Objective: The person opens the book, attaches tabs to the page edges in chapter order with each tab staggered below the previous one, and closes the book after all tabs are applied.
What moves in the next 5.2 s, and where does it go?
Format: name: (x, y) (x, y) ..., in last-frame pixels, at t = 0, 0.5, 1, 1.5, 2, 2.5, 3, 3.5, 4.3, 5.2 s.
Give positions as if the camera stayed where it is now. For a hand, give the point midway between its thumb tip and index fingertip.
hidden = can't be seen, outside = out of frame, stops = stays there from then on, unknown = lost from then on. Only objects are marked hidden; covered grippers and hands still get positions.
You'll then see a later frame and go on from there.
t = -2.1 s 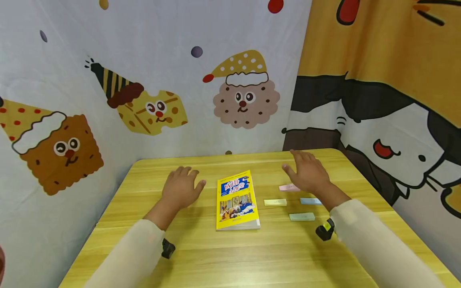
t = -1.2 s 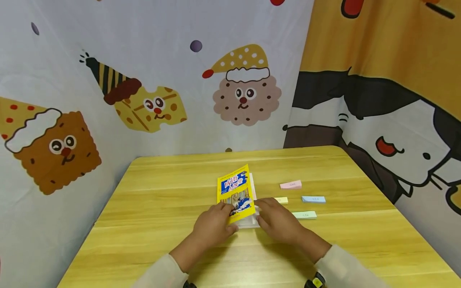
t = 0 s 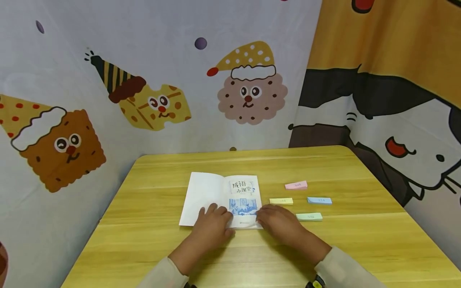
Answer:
left hand: (233, 225) (232, 221) (212, 193) (230, 222) (231, 212) (211, 195) (235, 224) (232, 208) (228, 220) (233, 222)
right hand: (259, 221) (260, 217) (258, 222) (260, 222) (256, 213) (254, 226) (258, 223) (255, 214) (254, 227) (290, 184)

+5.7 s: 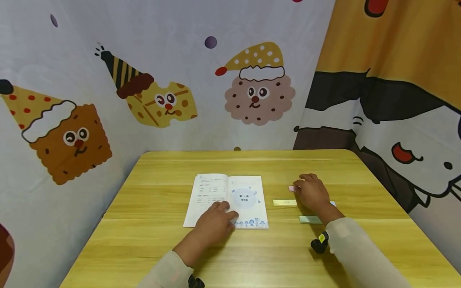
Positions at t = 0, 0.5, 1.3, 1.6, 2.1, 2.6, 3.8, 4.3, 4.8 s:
pink sticky tab: (292, 188) (292, 188) (292, 189) (291, 189) (279, 182) (267, 178) (259, 178) stops
right hand: (296, 187) (294, 189) (294, 190) (294, 190) (281, 182) (270, 178) (262, 178) stops

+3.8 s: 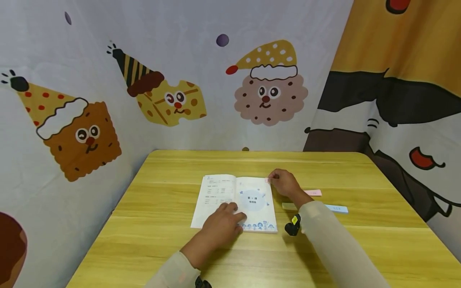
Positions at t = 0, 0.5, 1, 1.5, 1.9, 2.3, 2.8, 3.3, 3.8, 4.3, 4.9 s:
pink sticky tab: (269, 180) (268, 181) (269, 180) (269, 180) (267, 180) (247, 179) (210, 179) stops
left hand: (245, 224) (245, 224) (245, 225) (245, 225) (245, 224) (246, 225) (246, 227) (245, 218) (226, 195) (237, 223) (242, 214)
right hand: (271, 179) (270, 180) (270, 180) (269, 178) (266, 183) (267, 186) (289, 202) (270, 221) (265, 226) (269, 226) (266, 218)

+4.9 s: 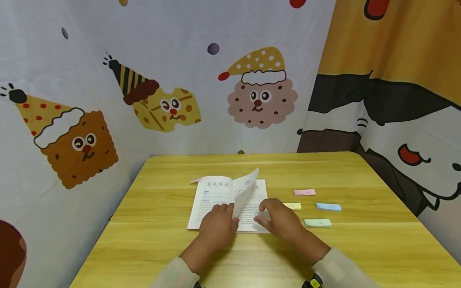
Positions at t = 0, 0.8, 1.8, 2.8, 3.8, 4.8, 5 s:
left hand: (237, 214) (228, 221) (218, 198) (229, 206) (236, 222) (226, 215) (233, 219)
right hand: (260, 217) (265, 226) (260, 229) (261, 217) (262, 216) (266, 226) (265, 223)

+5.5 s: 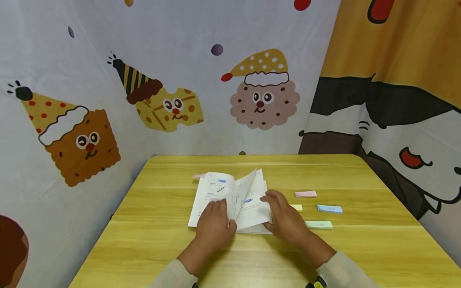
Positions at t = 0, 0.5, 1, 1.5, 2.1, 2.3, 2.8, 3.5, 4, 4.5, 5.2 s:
left hand: (229, 210) (224, 205) (235, 218) (221, 198) (237, 222) (234, 217) (218, 200) (235, 220) (220, 200) (229, 214) (222, 201)
right hand: (265, 214) (269, 220) (265, 209) (262, 229) (264, 217) (264, 216) (262, 229) (265, 216) (262, 230) (266, 223) (259, 227)

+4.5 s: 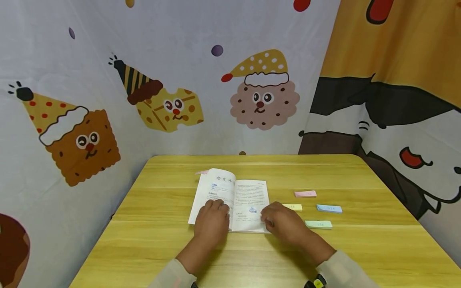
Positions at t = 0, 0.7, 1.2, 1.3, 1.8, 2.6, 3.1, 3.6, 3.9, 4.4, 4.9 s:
left hand: (229, 214) (222, 201) (226, 213) (228, 215) (230, 214) (229, 214) (235, 216) (223, 198) (224, 201) (229, 215) (235, 217)
right hand: (266, 223) (259, 227) (264, 226) (265, 225) (260, 211) (265, 223) (262, 211) (263, 221) (261, 227) (263, 228) (276, 209)

